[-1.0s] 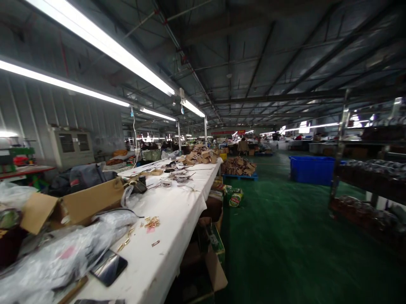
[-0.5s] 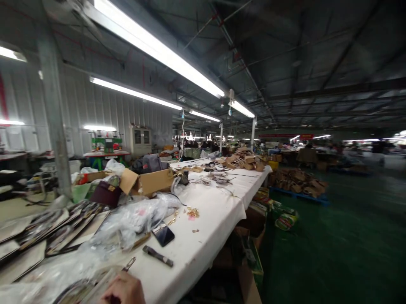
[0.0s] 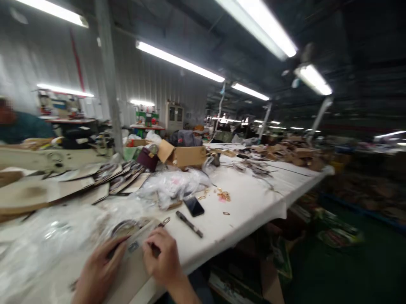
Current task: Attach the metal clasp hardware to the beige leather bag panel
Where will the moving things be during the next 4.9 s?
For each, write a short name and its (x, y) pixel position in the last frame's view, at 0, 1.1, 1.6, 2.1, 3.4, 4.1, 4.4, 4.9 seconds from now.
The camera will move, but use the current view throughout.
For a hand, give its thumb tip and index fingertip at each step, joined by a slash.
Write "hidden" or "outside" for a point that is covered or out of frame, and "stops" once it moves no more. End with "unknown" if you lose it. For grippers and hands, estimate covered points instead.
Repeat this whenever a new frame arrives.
beige leather bag panel with handle: (132, 269) (142, 273) (145, 270) (143, 270) (133, 280) (130, 281) (130, 282) (138, 273)
left hand: (126, 245)/(130, 240) (123, 245)/(132, 239) (125, 244)/(131, 238) (124, 246)/(132, 239) (124, 244)/(129, 246) (124, 242)/(127, 250) (123, 242)/(127, 249) (124, 241)/(128, 246)
right hand: (145, 247)/(143, 251) (167, 269)/(150, 282) unknown

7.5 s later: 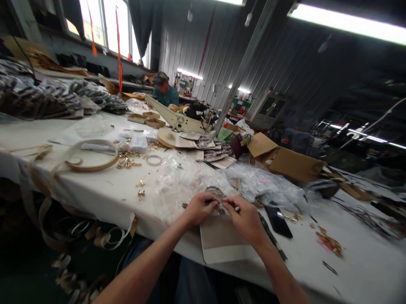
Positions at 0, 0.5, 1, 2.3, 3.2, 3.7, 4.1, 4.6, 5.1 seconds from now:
small silver metal plate: (221, 204) (222, 209) (212, 209) hidden (207, 208) stops
left hand: (219, 204)/(221, 208) (218, 204)/(221, 207) (215, 194)/(218, 201) (214, 191)/(216, 203) (211, 187)/(216, 201) (208, 185)/(217, 201) stops
right hand: (225, 204)/(223, 204) (227, 207)/(226, 208) (219, 211)/(212, 209) (209, 211)/(207, 213) (214, 207)/(211, 200) (209, 206)/(207, 207) (209, 205)/(206, 206) (207, 206)/(204, 208) (224, 209)/(218, 203)

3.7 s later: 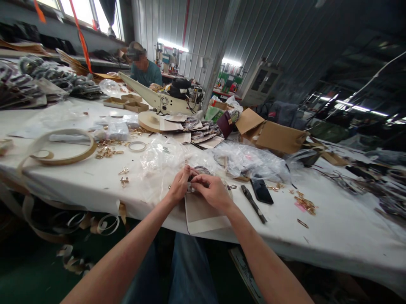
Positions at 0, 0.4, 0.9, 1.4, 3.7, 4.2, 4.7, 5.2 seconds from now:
beige leather bag panel with handle: (205, 209) (205, 210) (205, 210) (204, 210) hidden (221, 195) (206, 204) (208, 205)
right hand: (193, 184)/(191, 185) (193, 184)/(190, 185) (191, 185)/(188, 187) (206, 185)/(201, 181) unknown

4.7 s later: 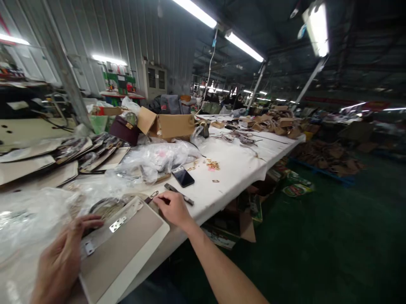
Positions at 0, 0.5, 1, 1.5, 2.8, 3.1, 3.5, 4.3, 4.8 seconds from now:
left hand: (84, 221)/(101, 224) (83, 221)/(100, 227) (85, 222)/(100, 227) (91, 222)/(101, 227) stops

